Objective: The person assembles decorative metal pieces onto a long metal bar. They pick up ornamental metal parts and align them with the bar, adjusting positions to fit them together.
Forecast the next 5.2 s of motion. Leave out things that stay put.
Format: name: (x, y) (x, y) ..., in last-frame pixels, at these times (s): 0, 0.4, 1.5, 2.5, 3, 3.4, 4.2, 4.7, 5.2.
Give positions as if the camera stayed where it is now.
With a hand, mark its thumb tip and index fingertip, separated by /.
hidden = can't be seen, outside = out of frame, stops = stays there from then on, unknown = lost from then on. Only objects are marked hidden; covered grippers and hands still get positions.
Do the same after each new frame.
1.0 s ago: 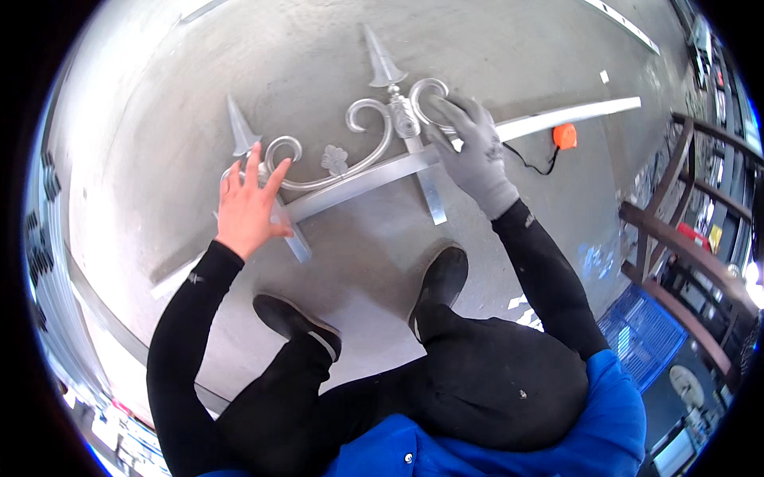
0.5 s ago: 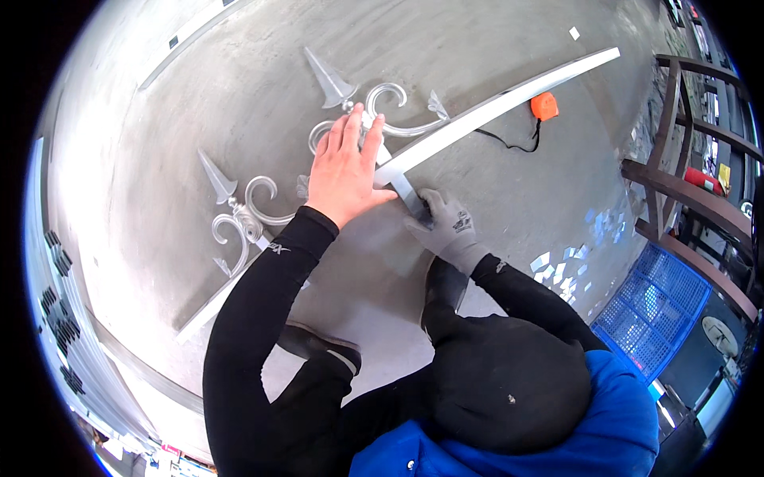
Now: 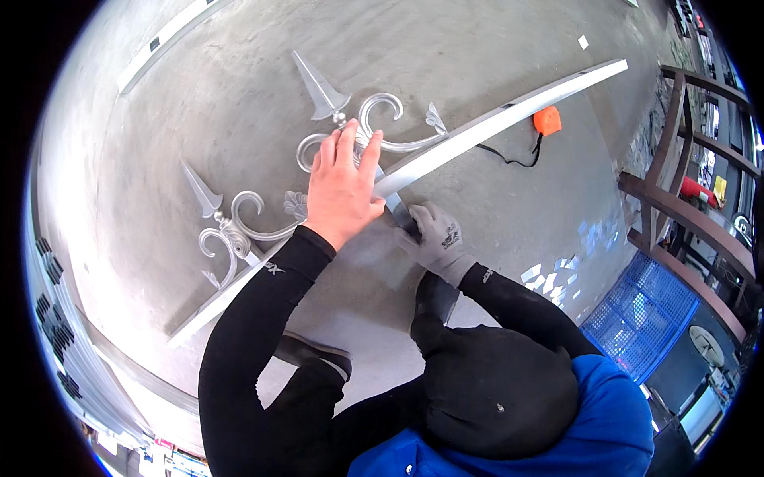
long square metal bar: (382, 186) (382, 186) (382, 186) (382, 186) (382, 186) (382, 186) (322, 228) (357, 216) (381, 171)
short metal tube: (395, 204) (402, 205) (402, 205) (402, 205) (402, 205) (402, 205) (402, 190) (429, 185) (432, 139)
left hand: (375, 195)/(380, 131) (288, 208)/(303, 157) (301, 348)/(289, 347) (293, 324)/(301, 309) (291, 310)/(310, 282) (277, 325)/(273, 324) (230, 303)/(217, 295) (240, 303)/(225, 295) (277, 296)/(263, 288)
right hand: (401, 233)/(411, 213) (332, 273)/(338, 261) (321, 345)/(326, 331) (366, 317)/(363, 294) (361, 305)/(359, 281) (357, 310)/(356, 285) (404, 213)/(423, 206) (433, 217)/(448, 210) (437, 159)/(445, 128)

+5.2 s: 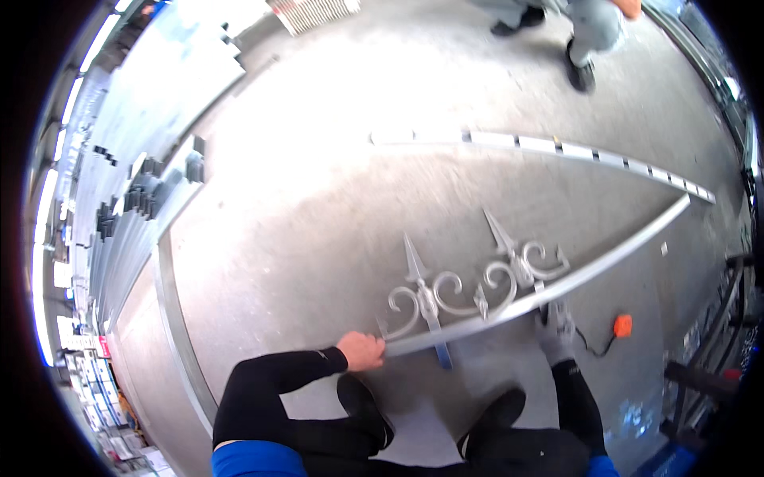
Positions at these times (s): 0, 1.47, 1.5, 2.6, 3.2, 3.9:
long square metal bar: (507, 312) (514, 323) (514, 321) (474, 337) (520, 275) (562, 196)
silver spear ornament with scrolls: (521, 270) (521, 270) (521, 270) (285, 324) (276, 321) (276, 321)
short metal tube: (441, 347) (441, 347) (441, 347) (441, 347) (428, 380) (461, 358)
short metal tube: (542, 304) (505, 377) (498, 376) (528, 337) (459, 372) (488, 337)
left hand: (380, 361)/(372, 350) (388, 371)/(381, 355) (389, 372)/(382, 356) (276, 316)/(275, 304) (343, 332)/(338, 321) (417, 330)/(419, 327)
right hand: (539, 319)/(551, 300) (518, 394)/(515, 372) (518, 392)/(516, 369) (509, 354)/(512, 342) (449, 384)/(447, 372) (470, 357)/(467, 326)

